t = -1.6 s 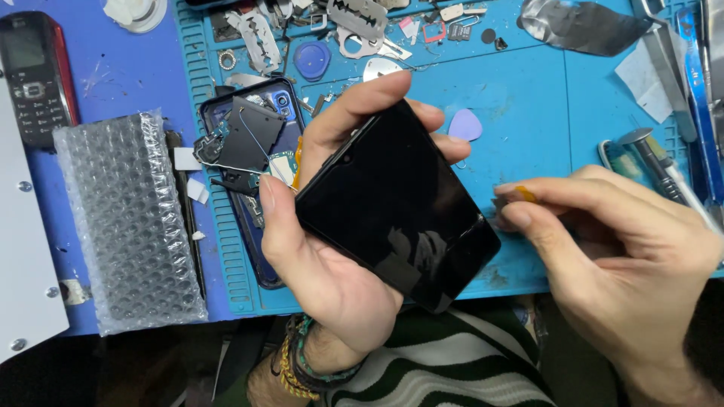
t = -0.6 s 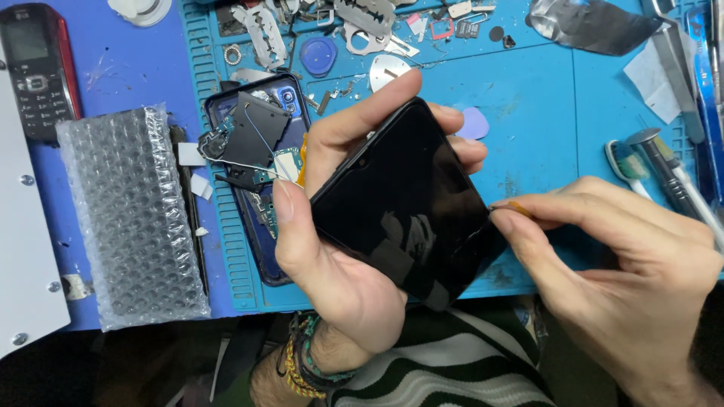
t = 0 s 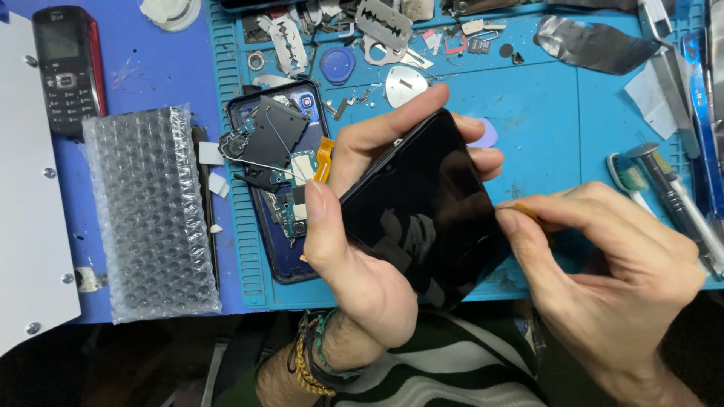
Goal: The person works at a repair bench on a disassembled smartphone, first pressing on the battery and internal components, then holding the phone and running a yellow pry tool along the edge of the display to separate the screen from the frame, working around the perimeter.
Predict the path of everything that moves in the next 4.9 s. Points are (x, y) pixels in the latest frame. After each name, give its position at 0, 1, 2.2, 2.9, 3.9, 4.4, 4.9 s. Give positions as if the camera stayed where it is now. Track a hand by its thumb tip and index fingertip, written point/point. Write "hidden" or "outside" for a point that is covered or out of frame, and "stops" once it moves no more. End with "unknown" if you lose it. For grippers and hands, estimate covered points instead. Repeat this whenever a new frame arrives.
black smartphone display assembly: (423, 210) (416, 205) (407, 194) (410, 195) (419, 204) (430, 227) (467, 246)
razor blade pry tool with yellow tape: (523, 211) (614, 228) (500, 191) (504, 199) (519, 169) (565, 147) (622, 119)
left hand: (309, 184)/(428, 102) (283, 144)/(368, 74) (280, 170)/(386, 80) (282, 186)/(391, 85) (306, 202)/(423, 107) (322, 239)/(453, 132) (342, 280)/(519, 142)
right hand: (510, 216)/(521, 208) (602, 225)/(602, 211) (501, 203)/(509, 193) (503, 210)/(515, 201) (496, 182)/(516, 184) unknown

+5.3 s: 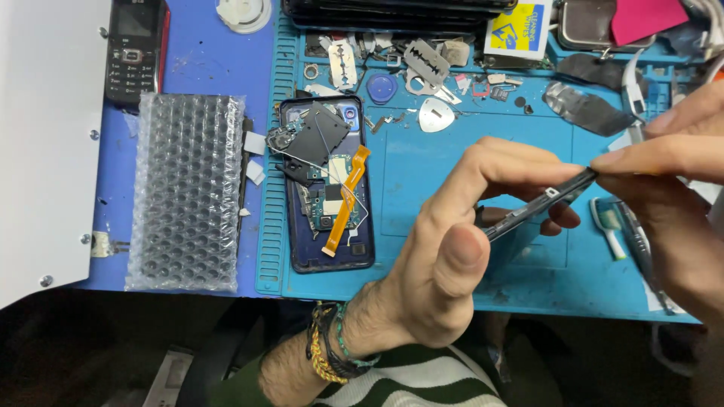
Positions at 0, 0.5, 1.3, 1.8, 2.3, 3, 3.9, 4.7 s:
black smartphone display assembly: (532, 215) (535, 240) (521, 255) (514, 260) (502, 234) (591, 290) (469, 355) (469, 354)
razor blade pry tool with yellow tape: (636, 172) (664, 195) (626, 213) (587, 217) hidden hidden hidden hidden
left hand: (471, 230)/(560, 174) (492, 191)/(597, 222) (495, 206)/(575, 238) (496, 210)/(576, 234) (447, 184)/(564, 174) (495, 289)/(581, 266) (424, 308)/(508, 368) (431, 308)/(502, 363)
right hand: (619, 165)/(613, 166) (632, 186)/(653, 180) (612, 202)/(620, 189) (586, 211)/(591, 207) unknown

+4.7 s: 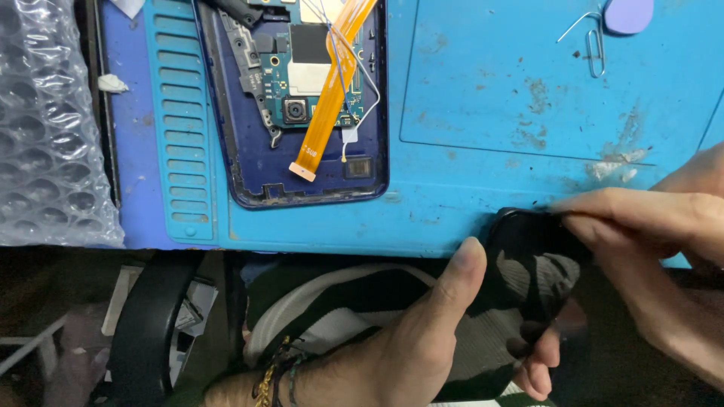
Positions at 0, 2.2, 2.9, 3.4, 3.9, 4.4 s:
black smartphone display assembly: (518, 305) (537, 334) hidden hidden outside hidden
razor blade pry tool with yellow tape: hidden (641, 206) hidden outside outside outside
left hand: (466, 236)/(562, 318) (508, 262)/(583, 367) unknown
right hand: (589, 228)/(578, 198) (588, 282)/(585, 218) unknown

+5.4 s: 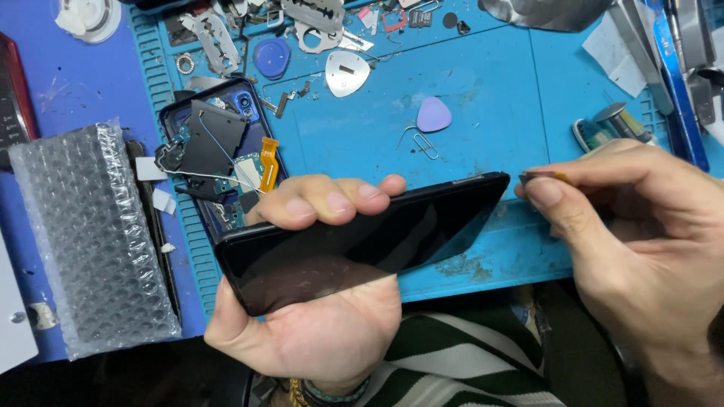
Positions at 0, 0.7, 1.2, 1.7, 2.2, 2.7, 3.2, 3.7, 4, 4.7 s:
black smartphone display assembly: (362, 243) (356, 252) (353, 257) (348, 259) (348, 260) (344, 263) (347, 258) (343, 261) stops
razor blade pry tool with yellow tape: (544, 177) (547, 184) (548, 185) (547, 184) (549, 185) (545, 183) (546, 185) (524, 191) (506, 195) (520, 195)
left hand: (233, 276)/(311, 216) (212, 298)/(311, 231) (214, 306)/(314, 243) (209, 310)/(308, 247) (212, 304)/(311, 249) (196, 316)/(310, 253) (221, 287)/(311, 241) (216, 285)/(310, 236) (219, 279)/(307, 233) (229, 270)/(311, 242)
right hand: (533, 186)/(554, 182) (530, 189)/(547, 179) (530, 186)/(545, 174) (527, 189)/(545, 174) (533, 179)/(545, 173) (523, 187)/(533, 175) (534, 188)/(538, 169) (509, 192)/(518, 185) (498, 193)/(502, 192) (511, 198)/(518, 182)

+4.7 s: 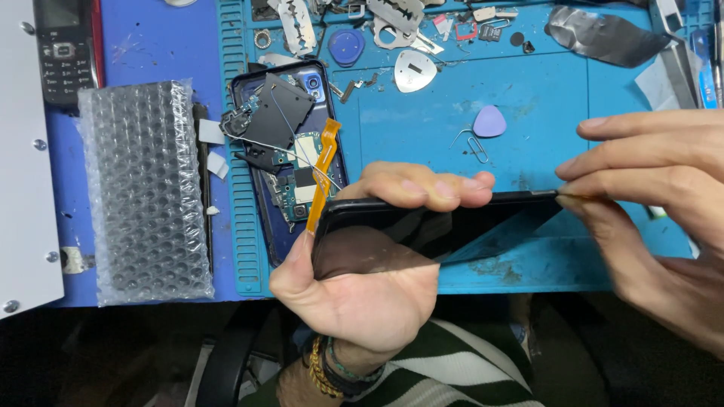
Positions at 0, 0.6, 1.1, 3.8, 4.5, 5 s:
black smartphone display assembly: (430, 231) (434, 234) (429, 245) (474, 266) (487, 253) (470, 247)
razor blade pry tool with yellow tape: (577, 198) (547, 194) (513, 205) (552, 195) (591, 219) (579, 228)
left hand: (312, 229)/(415, 203) (303, 227)/(412, 196) (291, 247)/(426, 194) (383, 265)/(473, 204) (359, 253)/(430, 211) (347, 247)/(417, 214)
right hand: (564, 201)/(579, 184) (534, 193)/(543, 183) (494, 202)/(511, 196) (529, 182)/(562, 192) (570, 205)/(600, 205) (580, 228)/(597, 221)

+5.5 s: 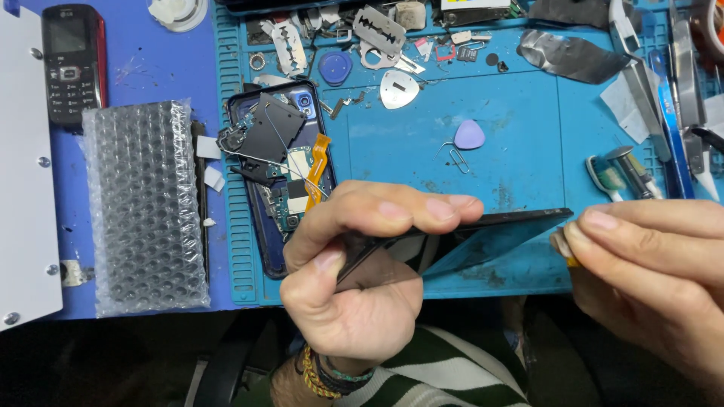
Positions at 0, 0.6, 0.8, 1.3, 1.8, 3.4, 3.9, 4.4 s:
black smartphone display assembly: (443, 243) (447, 245) (447, 245) (444, 244) (440, 247) (463, 264) (453, 251) (450, 249)
razor blade pry tool with yellow tape: (566, 249) (556, 242) (557, 240) (562, 234) (572, 225) (563, 244) (600, 226) (655, 217)
left hand: (337, 255)/(397, 222) (340, 253)/(400, 222) (342, 254)/(403, 223) (341, 254)/(401, 220) (342, 254)/(399, 223) (378, 273)/(460, 234) (350, 263)/(424, 218) (350, 247)/(408, 212)
right hand: (555, 241)/(582, 238) (553, 242)/(572, 233) (553, 242)/(574, 232) (551, 229)/(576, 221) (545, 212)/(579, 209) (521, 225)/(568, 221) (578, 227)/(595, 211) (652, 214)/(649, 198)

